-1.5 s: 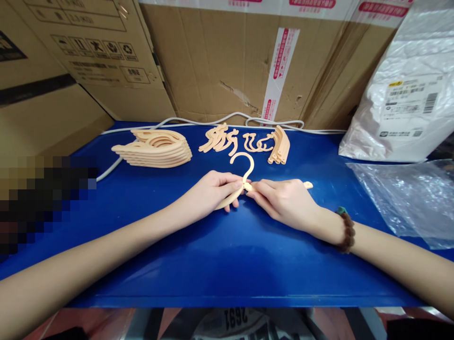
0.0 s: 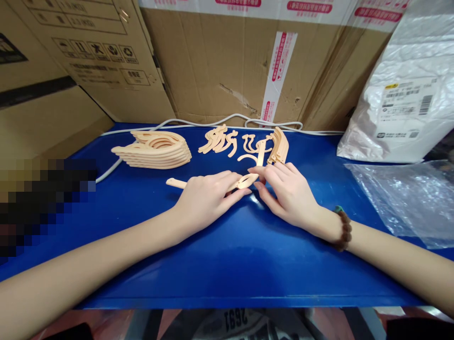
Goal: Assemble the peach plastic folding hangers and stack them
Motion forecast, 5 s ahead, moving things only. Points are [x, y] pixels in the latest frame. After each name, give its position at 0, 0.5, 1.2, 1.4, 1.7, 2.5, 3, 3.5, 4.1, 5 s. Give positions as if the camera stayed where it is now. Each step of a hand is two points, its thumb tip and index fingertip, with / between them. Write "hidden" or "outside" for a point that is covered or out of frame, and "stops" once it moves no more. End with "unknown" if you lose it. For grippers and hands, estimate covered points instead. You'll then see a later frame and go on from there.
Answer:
peach plastic folding hanger: [250, 178] [254, 183] [256, 184] [256, 183] [258, 185] [273, 176] [268, 177] [274, 173] stops
small peach hanger clip: hidden hidden hidden hidden hidden [217, 136] [214, 137] [237, 118] [241, 176] [237, 187]
left hand: [248, 189]/[244, 183] [254, 203]/[247, 192] [247, 196]/[246, 188] [243, 193]/[243, 191] [247, 197]/[246, 195] [219, 135]/[213, 133] [221, 138]/[217, 139] [237, 126]/[236, 126] [241, 182]/[236, 182] [238, 189]/[233, 193]
right hand: [257, 184]/[249, 171] [255, 184]/[251, 181] [275, 180]/[260, 180] [274, 180]/[260, 180] [269, 176]/[262, 179] [259, 201]/[261, 199] [256, 206]/[248, 200] [259, 198]/[259, 194] [258, 196]/[256, 190] [259, 195]/[254, 185]

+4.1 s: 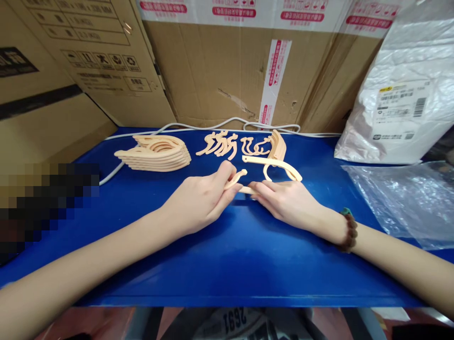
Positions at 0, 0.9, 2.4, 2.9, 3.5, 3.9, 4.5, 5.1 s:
peach plastic folding hanger: [270, 174] [271, 172] [265, 176] [265, 178] [265, 179] stops
small peach hanger clip: [236, 178] [234, 189] [232, 194] [233, 194] [234, 195] [233, 197] [233, 198] [229, 200]
left hand: [236, 184]/[232, 184] [234, 191]/[230, 194] [239, 199]/[225, 196] [240, 199]/[223, 197] [238, 199]/[224, 196] [239, 200]/[223, 198] [239, 199]/[221, 200] [238, 203]/[222, 200]

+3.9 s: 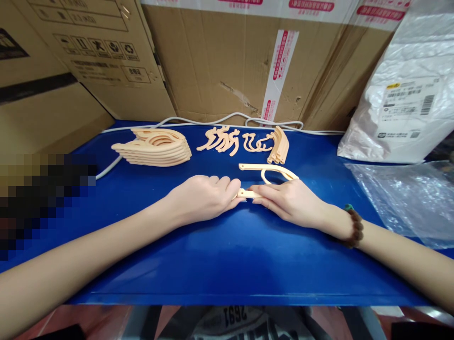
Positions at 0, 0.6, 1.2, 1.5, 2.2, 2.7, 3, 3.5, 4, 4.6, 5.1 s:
peach plastic folding hanger: [267, 178] [267, 178] [266, 177] [267, 177] [267, 176] [267, 175] [268, 175] [277, 176] [278, 175] [269, 186] [266, 185]
small peach hanger clip: [236, 194] [236, 195] [232, 196] [232, 196] [231, 197] [230, 192] [227, 190] [225, 188] [225, 188] [213, 164] [244, 182]
left hand: [242, 196]/[226, 195] [242, 196]/[224, 196] [242, 200]/[224, 196] [242, 201]/[224, 197] [243, 201]/[225, 198] [240, 193]/[224, 193] [238, 190]/[224, 191] [233, 187]/[221, 190] [233, 186]/[221, 189] [227, 204]/[230, 201] [221, 186]/[228, 197]
right hand: [257, 200]/[249, 191] [257, 200]/[248, 191] [255, 202]/[249, 191] [255, 202]/[250, 191] [257, 200]/[248, 186] [262, 198]/[246, 181] [263, 194]/[254, 176] [283, 163]/[281, 161] [288, 151]/[280, 155] [275, 162]/[270, 169] [271, 168]/[271, 171]

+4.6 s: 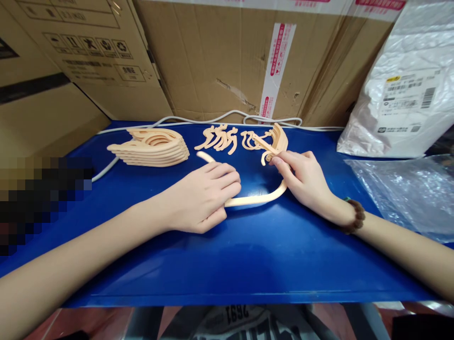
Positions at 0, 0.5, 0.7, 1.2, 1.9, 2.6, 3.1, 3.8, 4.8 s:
small peach hanger clip: [211, 162] [243, 180] [243, 179] [243, 175] [244, 179] [244, 179] [243, 176] [237, 165] [239, 183]
left hand: [226, 203]/[229, 200] [219, 185]/[227, 196] [216, 183]/[226, 195] [231, 189]/[228, 182] [233, 189]/[226, 186] [234, 191]/[227, 186] [235, 194]/[230, 183] [233, 187]/[231, 177] [233, 188]/[233, 186]
right hand: [273, 160]/[269, 167] [269, 165]/[270, 168] [268, 168]/[270, 168] [268, 170]/[268, 167] [268, 171]/[268, 166] [269, 172]/[266, 166] [271, 171]/[267, 166] [274, 168]/[273, 161] [274, 169]/[272, 157]

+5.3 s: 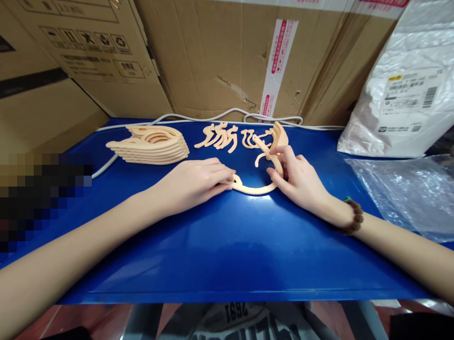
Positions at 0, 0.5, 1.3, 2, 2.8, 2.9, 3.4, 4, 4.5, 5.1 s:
peach plastic folding hanger: [261, 181] [256, 179] [251, 181] [233, 191] [226, 187] [225, 187] [224, 184] [224, 184] [229, 193] [224, 177]
small peach hanger clip: [238, 181] [238, 177] [240, 171] [242, 172] [237, 173] stops
small peach hanger clip: hidden hidden hidden hidden hidden hidden [216, 137] [220, 135] [254, 151] [278, 171]
left hand: [233, 185]/[234, 184] [231, 180]/[237, 173] [233, 183]/[238, 168] [233, 184]/[237, 177] [228, 176]/[231, 176] [228, 176]/[231, 175] [216, 134]/[210, 137] [221, 140]/[217, 141] [251, 163]/[241, 169] [266, 200]/[252, 205]
right hand: [272, 169]/[269, 157] [266, 176]/[262, 162] [262, 185]/[256, 171] [258, 198]/[244, 181] [258, 195]/[256, 190] [258, 195]/[257, 191] [259, 194]/[256, 189] [259, 193]/[256, 189] [263, 184]/[255, 155] [272, 181]/[264, 173]

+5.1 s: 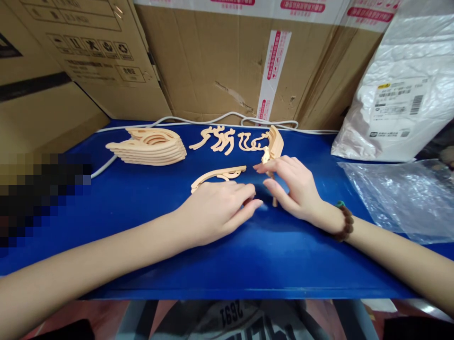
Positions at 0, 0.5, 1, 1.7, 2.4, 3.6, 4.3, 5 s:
peach plastic folding hanger: [219, 178] [233, 187] [231, 177] [233, 176] [235, 178] [238, 182] [233, 197] [230, 198]
small peach hanger clip: [231, 176] [239, 172] [238, 166] [240, 166] [244, 169] [246, 175] [243, 175] [243, 178]
small peach hanger clip: [270, 173] [264, 165] [263, 167] [261, 177] [264, 181] [265, 189] [267, 207] [269, 210]
left hand: [258, 201]/[245, 206] [244, 200]/[239, 192] [240, 186]/[243, 169] [241, 186]/[242, 177] [242, 189]/[247, 177] [241, 194]/[248, 188] [238, 187]/[241, 189] [236, 200]/[240, 190]
right hand: [263, 183]/[257, 175] [269, 171]/[259, 152] [261, 170]/[261, 168] [255, 180]/[257, 180] [254, 184]/[261, 189] [254, 193]/[268, 191] [251, 212]/[272, 205] [254, 216]/[268, 210]

